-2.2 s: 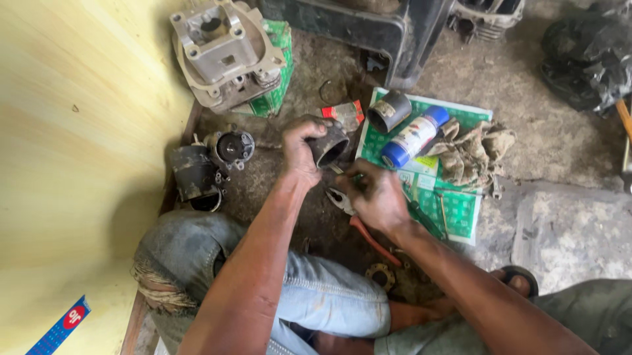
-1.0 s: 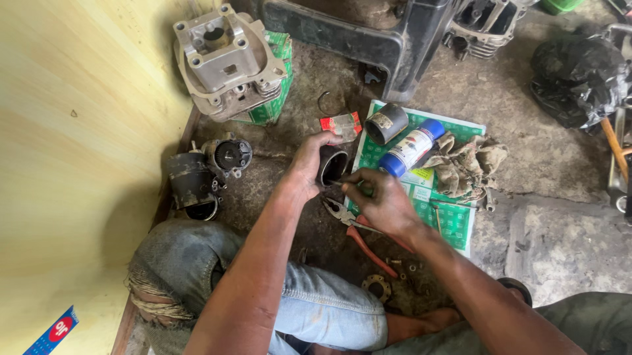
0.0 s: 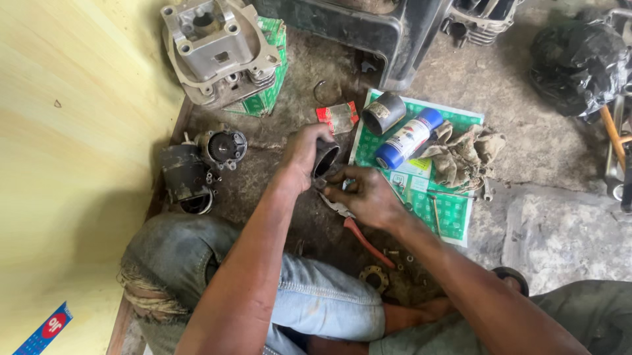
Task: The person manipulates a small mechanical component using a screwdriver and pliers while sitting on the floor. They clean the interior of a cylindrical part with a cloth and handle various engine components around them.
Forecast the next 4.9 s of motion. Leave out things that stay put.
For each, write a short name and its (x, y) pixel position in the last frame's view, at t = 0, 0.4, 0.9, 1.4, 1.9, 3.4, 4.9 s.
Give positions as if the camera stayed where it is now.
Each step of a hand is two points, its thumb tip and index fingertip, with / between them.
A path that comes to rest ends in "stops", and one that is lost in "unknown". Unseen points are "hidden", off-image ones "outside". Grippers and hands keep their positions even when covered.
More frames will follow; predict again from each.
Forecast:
black cylindrical motor housing: (323, 158) (322, 154) (330, 155) (327, 159) (326, 166) (322, 150) (337, 148)
small green screwdriver: (341, 185) (363, 162) (360, 168) (349, 180) (359, 173) (373, 170) (380, 200)
left hand: (328, 135)/(330, 139) (327, 131)/(330, 139) (331, 132)/(337, 141) (327, 131)/(332, 141) (329, 136)/(332, 151) (323, 127)/(319, 141) (327, 118)/(349, 120)
right hand: (330, 189)/(328, 177) (356, 170)/(355, 165) (350, 174)/(352, 167) (338, 185)/(338, 175) (348, 173)/(350, 165) (356, 175)/(358, 173) (440, 170)/(450, 132)

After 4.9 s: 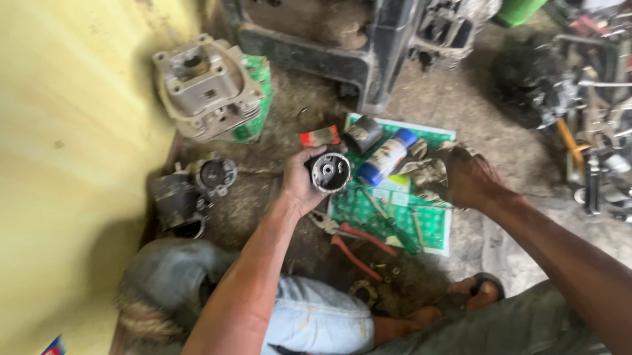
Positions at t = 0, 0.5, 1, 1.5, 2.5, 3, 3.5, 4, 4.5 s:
black cylindrical motor housing: (329, 171) (348, 181) (356, 174) (364, 168) (365, 173) (363, 175) (362, 176) (360, 177) (350, 188)
dirty beige rag: (436, 174) (450, 165) (361, 168) (361, 184) (361, 197) (370, 191) (377, 185) (365, 193) (401, 181)
left hand: (319, 143)/(339, 144) (335, 160)/(357, 159) (358, 155)/(372, 154) (369, 147)/(376, 150) (365, 153)/(372, 158) (376, 172)/(374, 176) (363, 159)/(373, 162) (355, 162)/(361, 164) (351, 160)/(360, 170)
right hand: (427, 187)/(434, 151) (452, 167)/(452, 165) (361, 177)/(354, 171) (380, 202)/(367, 187) (374, 196)/(372, 189) (369, 210)/(370, 198) (375, 198)/(366, 186) (368, 200)/(361, 189) (407, 203)/(376, 184)

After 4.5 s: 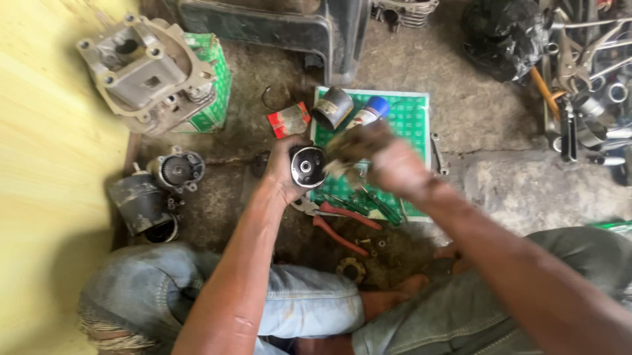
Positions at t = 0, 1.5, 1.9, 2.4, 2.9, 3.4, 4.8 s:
black cylindrical motor housing: (308, 165) (316, 147) (310, 151) (306, 158) (314, 153) hidden (289, 147)
dirty beige rag: (354, 150) (309, 182) (310, 169) (311, 168) (343, 153) (320, 166) (426, 146)
left hand: (305, 134)/(316, 144) (300, 139)/(318, 133) (299, 138)/(312, 133) (302, 135)/(315, 138) (309, 123)/(324, 134) (319, 128)/(333, 132) (266, 130)/(301, 118)
right hand: (368, 171)/(333, 156) (318, 179)/(307, 173) (339, 197)/(325, 183) (328, 189)/(317, 185) (351, 145)/(341, 129) (325, 166)/(323, 154) (355, 196)/(345, 186)

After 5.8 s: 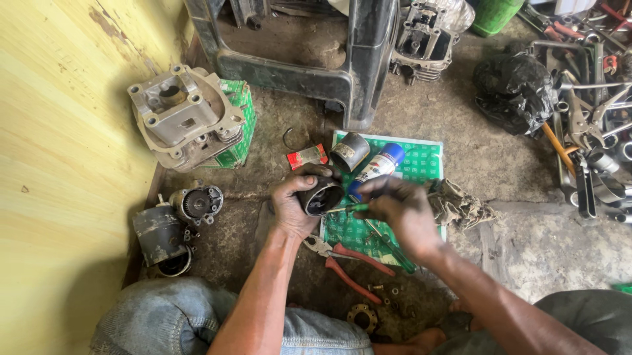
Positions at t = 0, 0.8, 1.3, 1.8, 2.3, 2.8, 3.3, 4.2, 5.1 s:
black cylindrical motor housing: (320, 194) (326, 193) (333, 196) (328, 193) (328, 202) (331, 204) (327, 197) (335, 200) (333, 195)
small green screwdriver: (354, 207) (339, 222) (343, 225) (347, 225) (350, 220) (349, 223) (346, 230) (358, 223) (365, 213)
left hand: (306, 182)/(323, 172) (313, 183)/(328, 173) (321, 183)/(333, 176) (316, 182)/(332, 175) (321, 187)/(333, 181) (325, 188)/(338, 183) (315, 179)/(329, 175) (325, 188)/(337, 183) (325, 183)/(338, 176)
right hand: (380, 206)/(363, 197) (335, 229)/(337, 228) (336, 229)/(341, 226) (341, 233)/(339, 228) (341, 229)/(344, 223) (342, 232)/(344, 226) (351, 239)/(345, 232) (349, 226)/(349, 221) (365, 217)/(361, 213)

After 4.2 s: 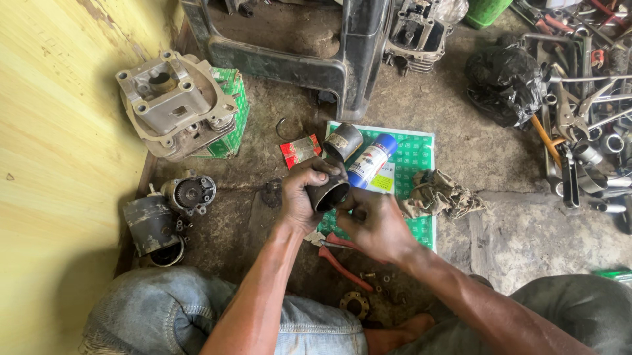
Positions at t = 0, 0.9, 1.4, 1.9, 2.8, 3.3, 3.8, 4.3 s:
right hand: (341, 216)/(342, 211) (358, 207)/(354, 203) (337, 219)/(335, 215) (347, 224)/(348, 214) (358, 207)/(354, 203) (349, 216)/(348, 211) (348, 217)/(352, 209) (353, 209)/(352, 205)

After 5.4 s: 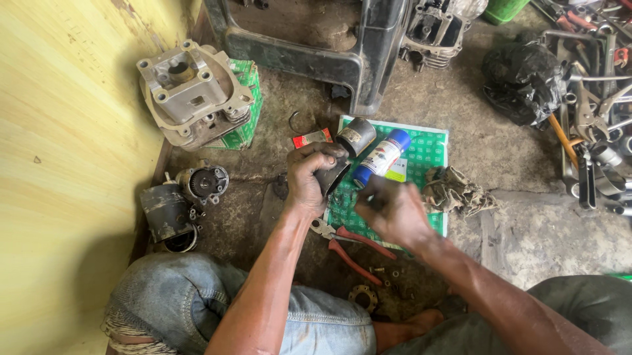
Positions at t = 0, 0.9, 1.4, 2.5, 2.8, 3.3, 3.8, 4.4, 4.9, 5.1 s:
small green screwdriver: (367, 198) (365, 198) (365, 188) (353, 191) (345, 187) (355, 185) (360, 185) (361, 185) (356, 195) (371, 184)
left hand: (327, 162)/(339, 153) (322, 163)/(337, 152) (319, 149)/(332, 143) (322, 152)/(326, 144) (322, 151)/(327, 144) (328, 153)/(331, 145) (328, 156)/(332, 148) (331, 156)/(334, 149) (326, 152)/(331, 146) (325, 146)/(328, 142)
right hand: (369, 199)/(364, 199) (355, 207)/(356, 205) (373, 196)/(361, 186) (352, 194)/(361, 195) (350, 193)/(359, 193) (359, 190)/(363, 187) (358, 187)/(360, 187) (362, 193)/(361, 187) (349, 192)/(351, 188) (370, 180)/(369, 182)

